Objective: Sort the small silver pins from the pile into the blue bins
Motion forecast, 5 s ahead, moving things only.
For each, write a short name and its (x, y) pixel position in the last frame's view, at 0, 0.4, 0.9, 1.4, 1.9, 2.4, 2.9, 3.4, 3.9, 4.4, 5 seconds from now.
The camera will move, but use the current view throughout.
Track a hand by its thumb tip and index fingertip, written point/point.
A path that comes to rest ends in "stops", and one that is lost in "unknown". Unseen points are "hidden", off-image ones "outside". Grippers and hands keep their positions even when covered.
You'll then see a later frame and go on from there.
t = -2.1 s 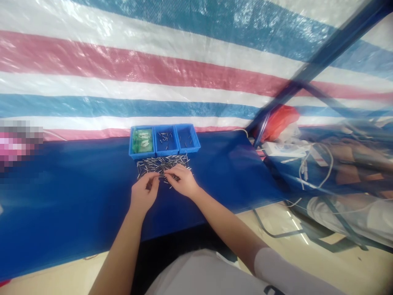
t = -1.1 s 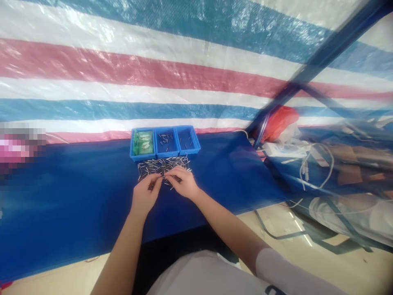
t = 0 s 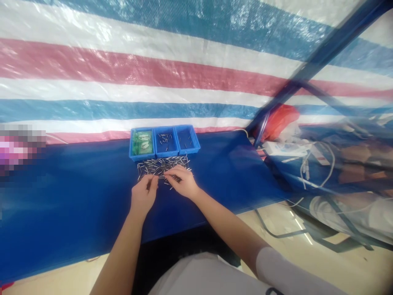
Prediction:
right hand: (167, 177)/(163, 176) (167, 177)/(164, 176) (167, 177)/(163, 176) (168, 176)/(164, 174) (166, 178)/(163, 175) (165, 178)/(163, 176) (166, 177)/(165, 174) (167, 176)/(167, 175) (168, 174)/(169, 173) (179, 163)/(179, 164) (176, 168)/(174, 167)

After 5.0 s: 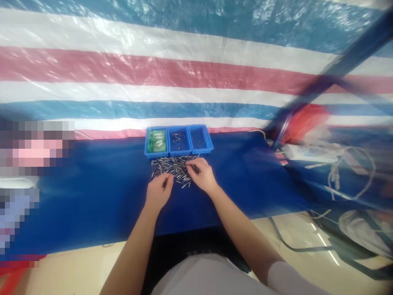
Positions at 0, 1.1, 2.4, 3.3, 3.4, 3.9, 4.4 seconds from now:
right hand: (189, 167)/(186, 165) (178, 178)/(178, 178) (183, 172)/(182, 170) (181, 175)/(178, 173) stops

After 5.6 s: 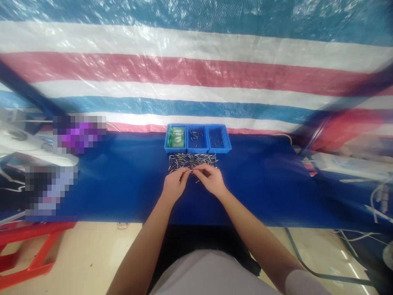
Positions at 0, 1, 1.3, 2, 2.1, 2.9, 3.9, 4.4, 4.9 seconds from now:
small silver pin: (192, 170) (192, 169) (194, 172) (200, 165) (205, 160) (218, 154) hidden hidden hidden
right hand: (194, 172)/(194, 171) (197, 169)/(196, 173) (198, 168)/(197, 172) (202, 165)/(200, 167) (206, 162)/(204, 163) (219, 157)/(218, 155) (214, 135)/(217, 134) (233, 106)/(224, 103) (222, 116)/(222, 117)

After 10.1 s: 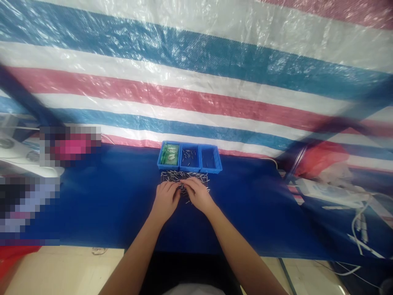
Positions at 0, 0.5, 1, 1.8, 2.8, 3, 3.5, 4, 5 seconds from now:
right hand: (187, 185)/(180, 180) (185, 187)/(178, 184) (183, 186)/(183, 184) (185, 186)/(184, 188) (184, 188)/(182, 190) stops

